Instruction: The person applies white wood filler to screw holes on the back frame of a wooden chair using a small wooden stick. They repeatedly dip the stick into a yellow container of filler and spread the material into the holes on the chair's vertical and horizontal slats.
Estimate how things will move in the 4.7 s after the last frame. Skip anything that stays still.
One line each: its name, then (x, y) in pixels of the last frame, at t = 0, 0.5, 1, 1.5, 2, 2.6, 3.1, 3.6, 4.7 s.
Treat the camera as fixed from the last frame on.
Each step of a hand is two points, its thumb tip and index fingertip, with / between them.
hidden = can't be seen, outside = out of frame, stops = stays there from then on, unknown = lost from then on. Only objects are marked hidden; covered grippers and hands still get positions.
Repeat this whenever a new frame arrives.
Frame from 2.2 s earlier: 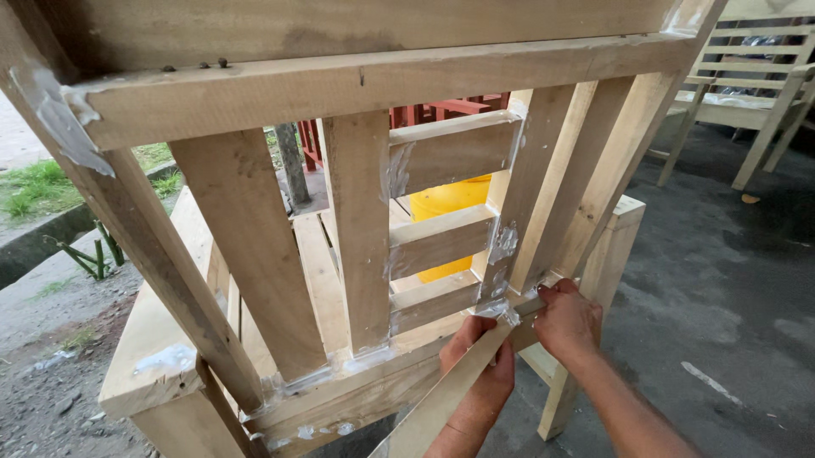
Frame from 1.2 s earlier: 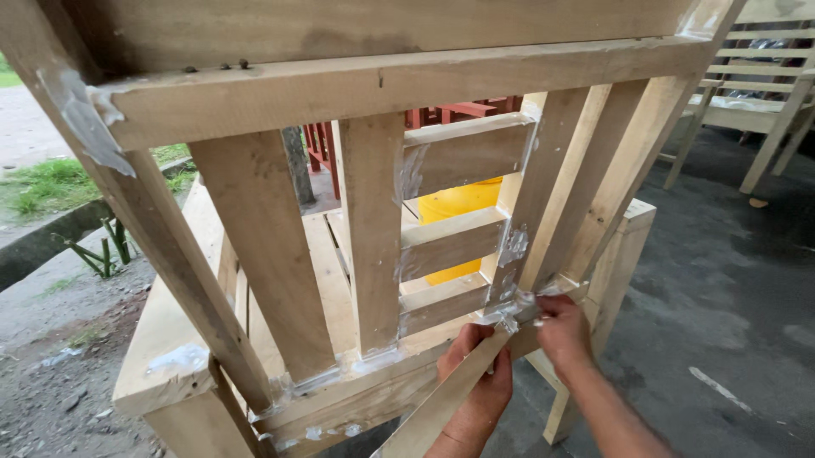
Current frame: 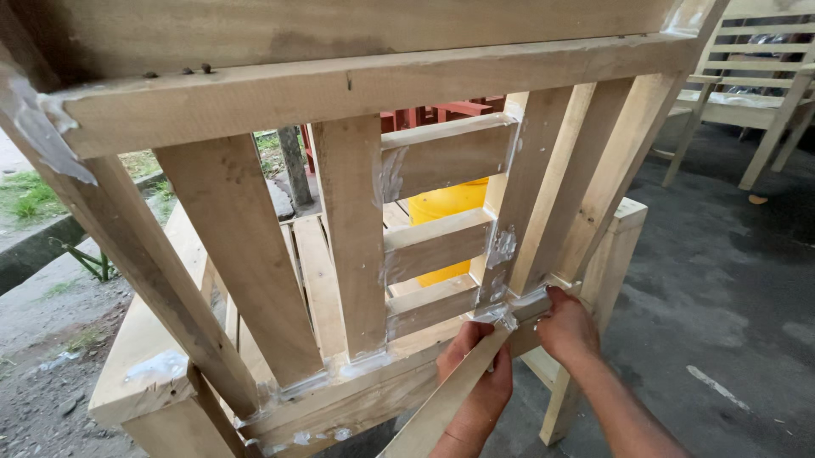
flat wooden stick: (447, 397) (445, 399) (446, 398) (436, 399) (436, 402) (435, 404) (427, 408) (420, 410) (405, 423)
left hand: (502, 342)/(493, 334) (499, 344)/(488, 337) (501, 345)/(489, 339) (490, 345)/(481, 338) (493, 346)/(481, 342) (489, 346)/(478, 341) (483, 350)/(471, 345) (479, 350)/(466, 346) (472, 351)/(460, 347)
right hand: (547, 319)/(549, 286) (541, 320)/(538, 293) (534, 330)/(531, 298) (530, 316)/(522, 289) (554, 312)/(554, 293) (536, 325)/(528, 300) (521, 334)/(511, 312) (518, 346)/(510, 323) (497, 362)/(489, 338)

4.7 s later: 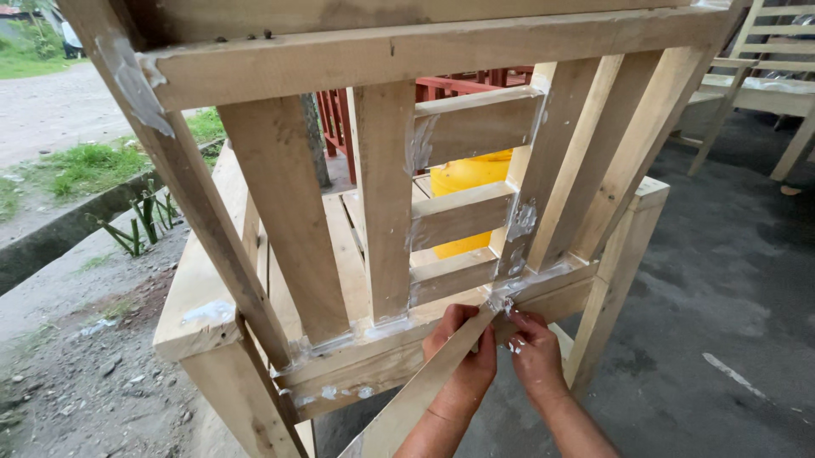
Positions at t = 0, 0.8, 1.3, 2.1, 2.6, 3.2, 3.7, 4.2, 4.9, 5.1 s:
flat wooden stick: (424, 384) (412, 384) (409, 382) (418, 379) (451, 373) (476, 363) (478, 360) (471, 361) stops
left hand: (489, 321)/(478, 317) (476, 318)/(466, 315) (477, 316)/(465, 312) (482, 320)/(471, 313) (512, 318)/(502, 311) (534, 309)/(523, 301) (535, 311)/(524, 302) (529, 311)/(518, 304) stops
right hand: (511, 338)/(505, 315) (524, 327)/(520, 302) (510, 321)/(501, 304) (507, 320)/(501, 305) (571, 317)/(568, 303) (585, 295)/(593, 268) (570, 283)/(578, 272) (582, 296)/(583, 281) (584, 283)/(587, 266) (582, 288)/(585, 280)

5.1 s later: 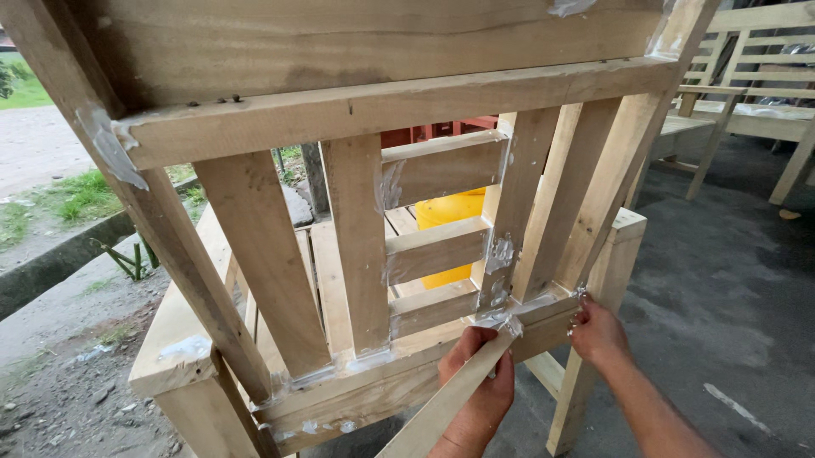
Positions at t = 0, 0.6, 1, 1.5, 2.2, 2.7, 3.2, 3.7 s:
right hand: (573, 317)/(576, 308) (574, 313)/(576, 313) (575, 310)/(573, 295) (553, 312)/(550, 291) (546, 330)/(544, 296) (539, 320)/(541, 302) (545, 330)/(545, 298) (541, 311)/(541, 291)

